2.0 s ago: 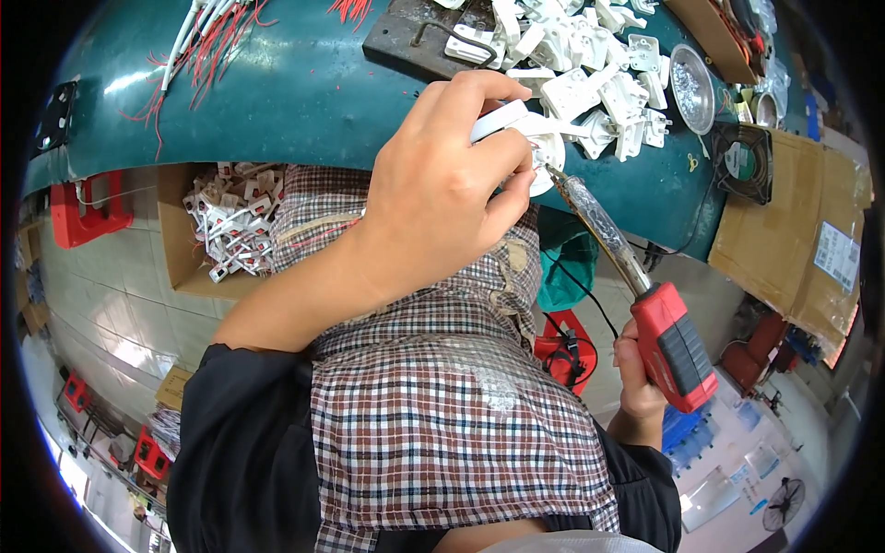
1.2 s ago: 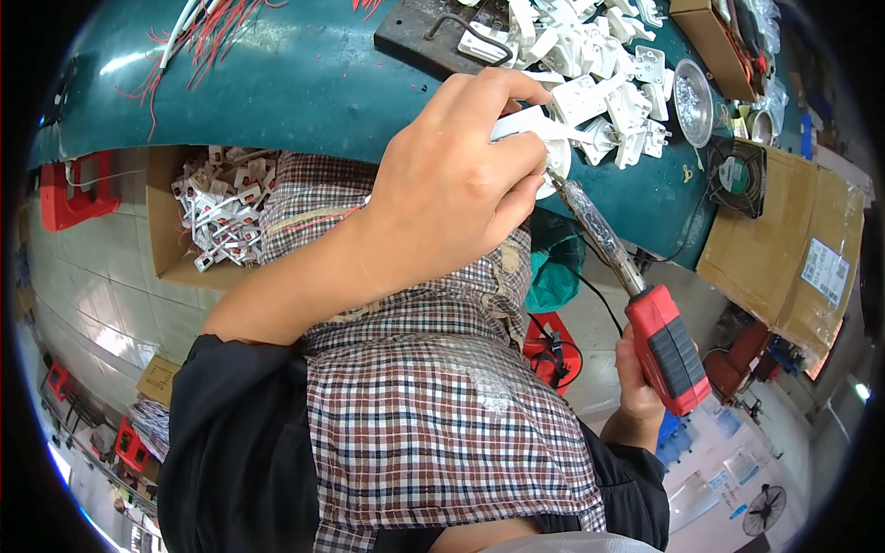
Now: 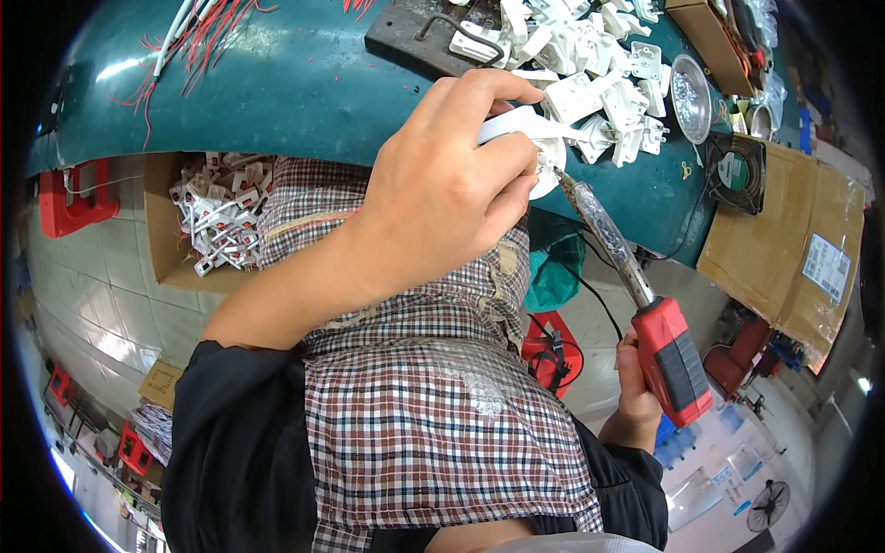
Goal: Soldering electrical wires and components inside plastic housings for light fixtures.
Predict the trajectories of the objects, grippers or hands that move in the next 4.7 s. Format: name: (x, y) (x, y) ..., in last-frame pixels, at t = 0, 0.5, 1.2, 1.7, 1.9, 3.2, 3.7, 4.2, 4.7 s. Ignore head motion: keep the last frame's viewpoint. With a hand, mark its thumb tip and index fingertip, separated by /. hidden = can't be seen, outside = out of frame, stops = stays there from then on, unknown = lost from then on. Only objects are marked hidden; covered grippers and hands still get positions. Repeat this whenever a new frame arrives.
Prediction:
red soldering gun: (669, 354) (657, 349) (681, 350) (702, 300) (704, 289) (650, 156) (663, 191) (586, 134) (707, 239)
white switch housing with stem and red wires: (506, 124) (507, 124) (505, 126) (480, 122) (472, 116) (246, 115) (201, 199) hidden hidden
white square plug plate: (545, 163) (545, 163) (545, 163) (545, 163) (545, 163) (313, 110) hidden hidden hidden
white square plug plate: hidden hidden hidden hidden hidden hidden (571, 162) (556, 162) (540, 163)
left hand: (517, 179)/(515, 173) (516, 177)/(512, 172) (516, 179)/(514, 170) (509, 180)/(508, 169) (506, 180)/(503, 167) (324, 150)/(291, 56) (175, 210)/(156, 171) (431, 197)/(477, 163) (523, 197)/(566, 129)
right hand: (611, 351)/(626, 335) (607, 344)/(624, 330) (626, 338)/(636, 325) (653, 285)/(659, 274) (656, 267)/(661, 256) (609, 161)/(661, 158) (549, 202)/(639, 170) (518, 182)/(615, 146) (617, 219)/(664, 207)

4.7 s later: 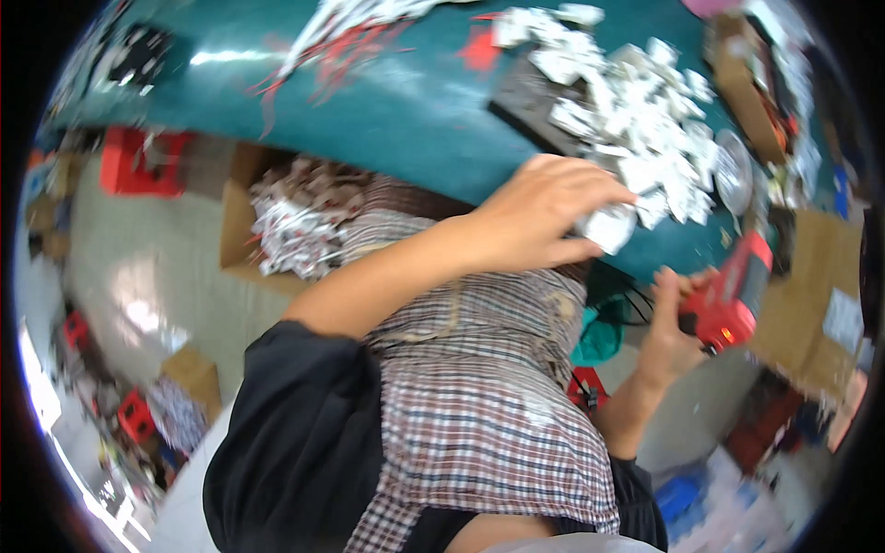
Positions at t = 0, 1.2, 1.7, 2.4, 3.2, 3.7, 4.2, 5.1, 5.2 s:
red soldering gun: (733, 293) (736, 259) (717, 265) (718, 314) (726, 365) (707, 256) (688, 237) (743, 390) (744, 382)
thin silver solder wire: hidden hidden hidden hidden hidden (636, 413) (636, 435) hidden hidden
left hand: (590, 251)/(628, 199) (293, 153)/(252, 166) (324, 198)/(303, 185) (265, 161)/(248, 155) (642, 401)/(651, 376) (616, 340)/(611, 317) (603, 308)/(593, 300) (539, 57)/(531, 37) outside
right hand: (661, 276)/(700, 267) (701, 249)/(723, 258) (697, 261)/(721, 267) (689, 294)/(717, 299) (686, 371)/(680, 327) (715, 387)/(685, 381) (730, 487)/(736, 471) (709, 369)/(740, 333) (712, 364)/(741, 332)

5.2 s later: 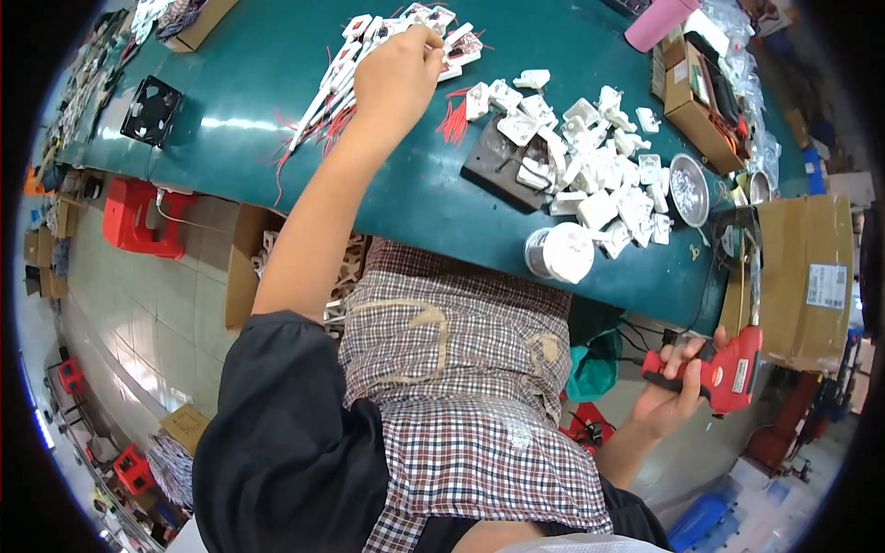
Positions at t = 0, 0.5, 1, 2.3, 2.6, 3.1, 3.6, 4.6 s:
red soldering gun: (730, 371) (739, 356) (757, 299) (681, 293) (697, 310) (688, 379) (661, 395) (660, 395)
white switch housing with stem and red wires: (433, 24) outside (560, 105) (549, 271) (546, 251) stops
left hand: (446, 57)/(442, 51) (423, 3)/outside (518, 88)/(551, 88) (560, 292)/(560, 264) (555, 258)/(551, 240) (553, 249)/(548, 231) stops
right hand: (694, 361)/(719, 327) (697, 347)/(721, 316) (680, 284)/(724, 258) (580, 297)/(626, 260) (630, 315)/(661, 279) (634, 392)/(659, 340) (610, 394)/(618, 382) (599, 395)/(610, 379)

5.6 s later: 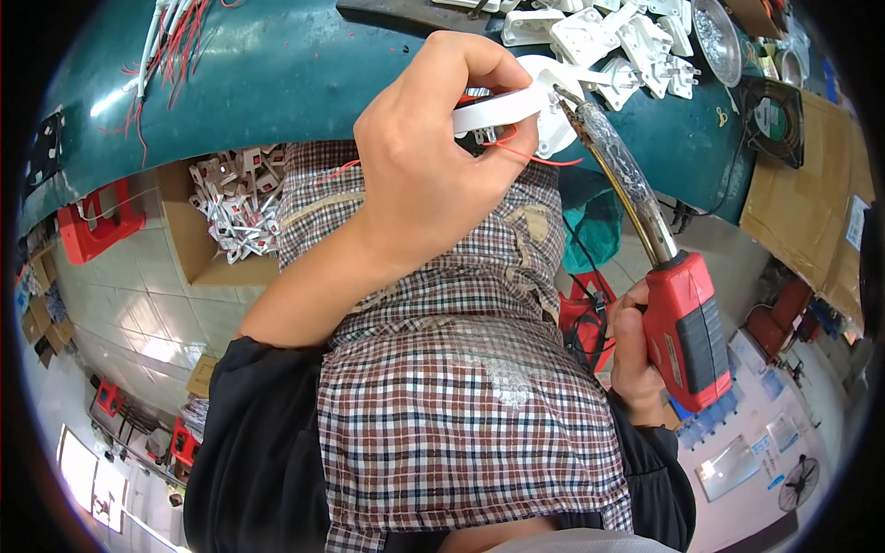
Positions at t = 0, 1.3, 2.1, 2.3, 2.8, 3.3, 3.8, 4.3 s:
red soldering gun: (684, 329) (684, 318) (737, 264) (730, 230) (704, 196) (703, 169) (677, 165) (723, 203)
white switch housing with stem and red wires: (499, 111) (500, 109) (489, 110) (488, 109) (498, 86) (493, 59) (483, 71) (485, 76)
left hand: (528, 106)/(509, 78) (525, 106)/(506, 77) (519, 108)/(499, 79) (522, 108)/(501, 80) (524, 99)/(511, 58) (485, 96)/(539, 84) (518, 120)/(523, 108) (522, 123)/(521, 117)
right hand: (606, 313)/(623, 288) (610, 309)/(623, 303) (637, 234)/(671, 192) (587, 210)/(654, 153) (555, 174)/(614, 125) (574, 145)/(627, 109) (564, 149)/(625, 115) (630, 180)/(652, 148)

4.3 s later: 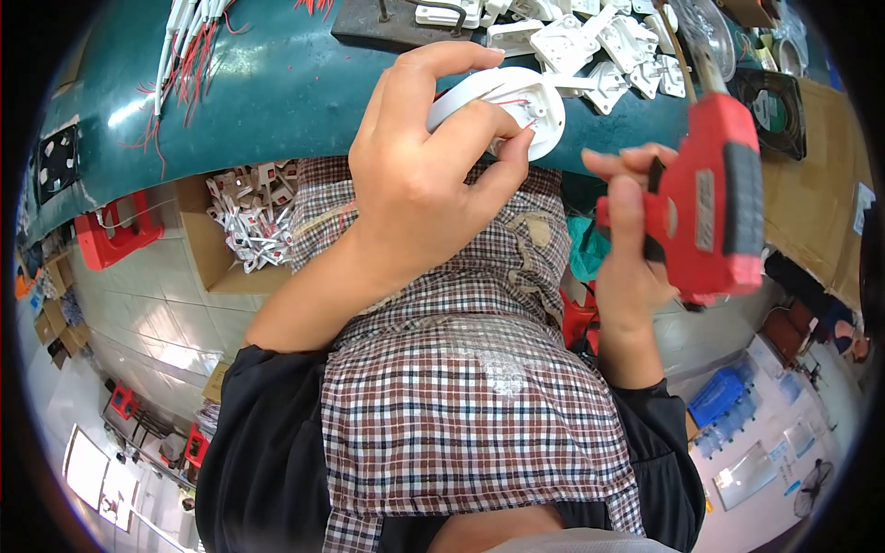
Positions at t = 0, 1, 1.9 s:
red soldering gun: (712, 198) (712, 312) (715, 319)
right hand: (615, 181)/(636, 148) (642, 311)/(658, 283) (648, 312)/(663, 292)

